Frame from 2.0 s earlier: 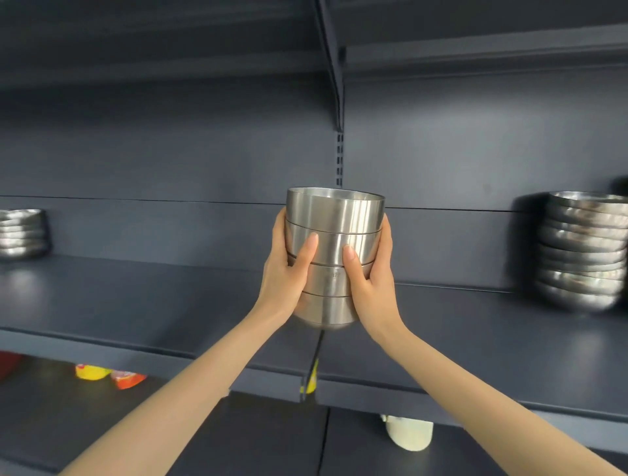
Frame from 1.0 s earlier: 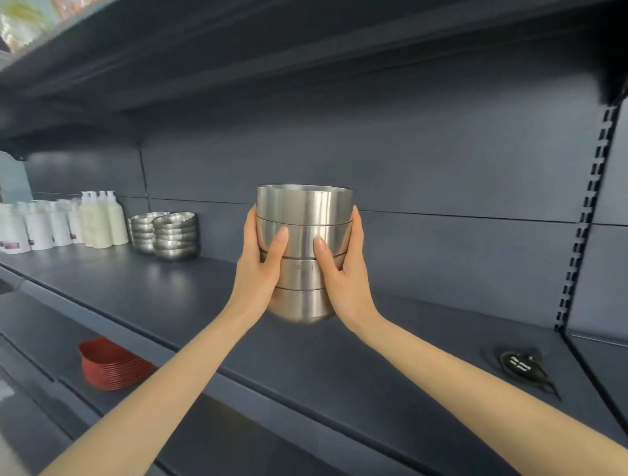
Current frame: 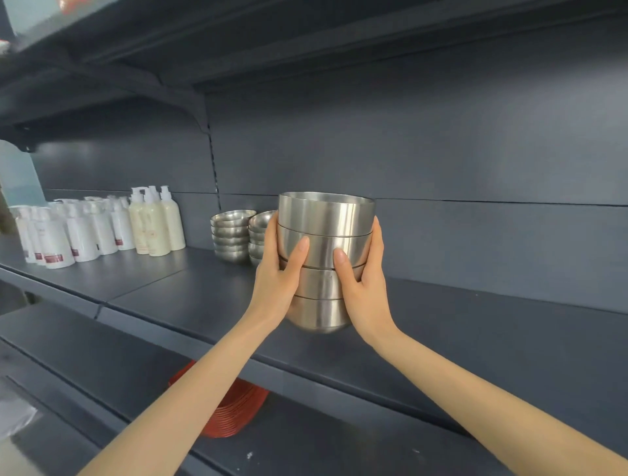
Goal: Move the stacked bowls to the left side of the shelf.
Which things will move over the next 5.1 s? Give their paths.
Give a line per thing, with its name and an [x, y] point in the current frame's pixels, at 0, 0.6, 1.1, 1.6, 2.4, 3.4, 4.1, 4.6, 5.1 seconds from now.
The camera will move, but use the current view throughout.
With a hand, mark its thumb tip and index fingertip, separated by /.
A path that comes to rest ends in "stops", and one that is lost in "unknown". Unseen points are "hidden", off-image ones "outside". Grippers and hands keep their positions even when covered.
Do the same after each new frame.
stack of four straight-sided steel bowls: [323, 261] [289, 246] [304, 244] [306, 243] [305, 241] [304, 239] [304, 239] [304, 239] hidden
left hand: [307, 238]/[284, 205] [276, 228]/[262, 207] [290, 231]/[282, 210] [299, 245]/[282, 218] [295, 282]/[292, 218] [275, 270]/[283, 243] [241, 301]/[272, 258] [364, 353]/[375, 282] outside
right hand: [331, 248]/[372, 212] [290, 237]/[327, 211] [305, 239]/[340, 217] [307, 237]/[344, 217] [295, 279]/[326, 225] [301, 273]/[325, 232] [375, 377]/[456, 330] outside unknown

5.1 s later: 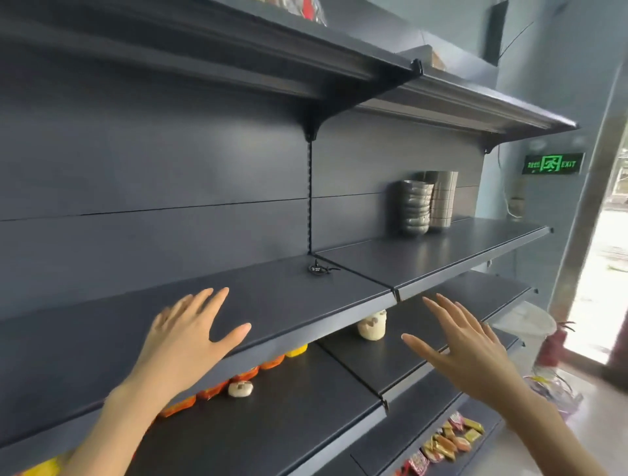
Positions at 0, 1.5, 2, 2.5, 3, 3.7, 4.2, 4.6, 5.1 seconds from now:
left hand: [245, 324]/[226, 278] [440, 238]/[414, 222] [428, 218]/[408, 204] [421, 196]/[402, 185] [422, 195]/[403, 184] [420, 197]/[402, 186] [418, 196]/[403, 184] [428, 187]/[408, 176] [434, 184]/[419, 170]
right hand: [407, 337]/[424, 290] [508, 241]/[505, 225] [478, 223]/[474, 211] [439, 204]/[441, 188] [424, 204]/[430, 184] [423, 200]/[428, 182] [425, 197]/[429, 181] [427, 191]/[431, 176] [427, 191]/[433, 173]

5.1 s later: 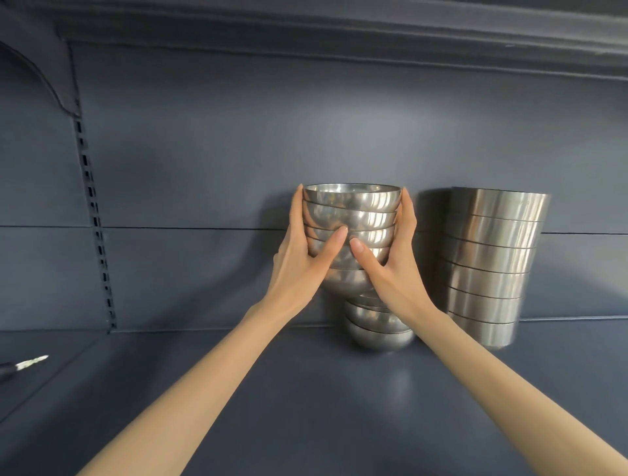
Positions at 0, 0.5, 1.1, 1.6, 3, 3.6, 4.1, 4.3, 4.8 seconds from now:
stack of five rounded steel bowls: [350, 238] [284, 275] [202, 326] outside outside outside outside outside outside
left hand: [350, 228]/[304, 178] [280, 265]/[225, 201] [194, 319]/[114, 209] outside outside outside outside outside outside
right hand: [351, 243]/[396, 193] [298, 264]/[351, 213] [223, 308]/[314, 223] outside/[63, 248] outside outside outside outside outside

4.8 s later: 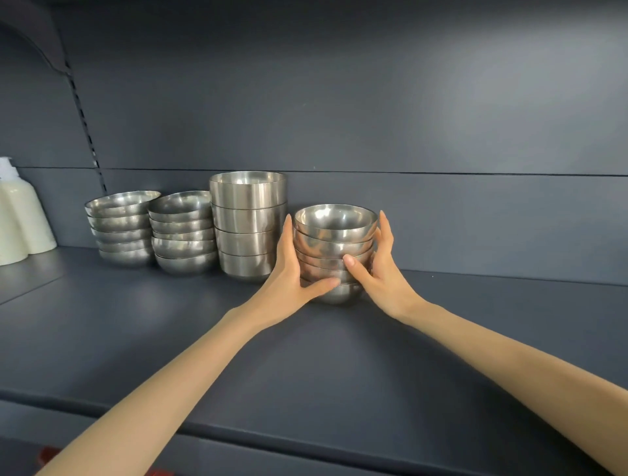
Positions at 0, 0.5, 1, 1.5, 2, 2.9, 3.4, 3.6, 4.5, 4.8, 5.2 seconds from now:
stack of five rounded steel bowls: [335, 252] [331, 247] [326, 240] stops
left hand: [336, 281]/[288, 216] [325, 295]/[311, 218] [319, 273]/[302, 210] [304, 272]/[289, 221] [300, 327]/[296, 253] outside outside outside outside outside outside
right hand: [341, 258]/[379, 212] [327, 288]/[368, 210] [318, 278]/[358, 207] [350, 265]/[386, 222] [522, 375]/[568, 294] unknown

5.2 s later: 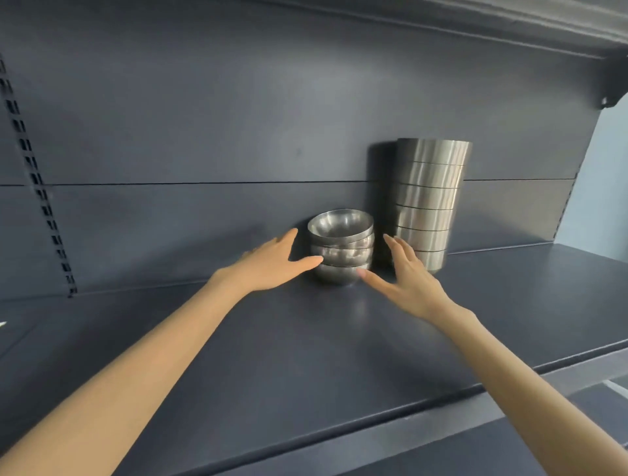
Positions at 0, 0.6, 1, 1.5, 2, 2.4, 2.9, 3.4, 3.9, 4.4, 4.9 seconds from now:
stack of four rounded steel bowls: [341, 246] [341, 245] [343, 245] [341, 246] [316, 242] [222, 266] outside outside outside hidden outside
left hand: [322, 255]/[297, 224] [342, 243]/[318, 229] [344, 237]/[323, 226] [348, 230]/[318, 218] [320, 226]/[286, 207] [217, 240]/[187, 217] outside outside unknown
right hand: [358, 269]/[385, 229] [348, 244]/[366, 220] [361, 224]/[371, 209] [360, 230]/[365, 217] [330, 226]/[341, 204] [227, 244]/[257, 214] outside outside outside unknown

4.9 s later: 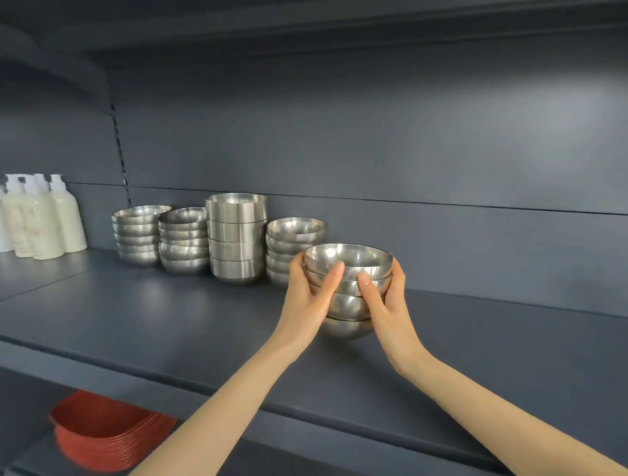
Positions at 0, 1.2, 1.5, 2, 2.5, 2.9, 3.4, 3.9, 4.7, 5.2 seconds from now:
stack of four rounded steel bowls: [346, 290] [338, 196] [303, 197] [301, 207] [301, 207] [295, 206] [295, 206] [295, 206] hidden hidden
left hand: [344, 265]/[329, 251] [330, 172]/[313, 163] [298, 167]/[283, 163] [291, 194]/[266, 178] [279, 196]/[260, 176] [259, 244]/[247, 213] [279, 302]/[284, 257] [537, 370]/[480, 282] outside outside
right hand: [358, 276]/[372, 249] [343, 180]/[359, 171] [310, 176]/[324, 166] [300, 190]/[327, 181] [302, 196]/[336, 190] [317, 224]/[352, 208] [415, 338]/[459, 285] outside unknown

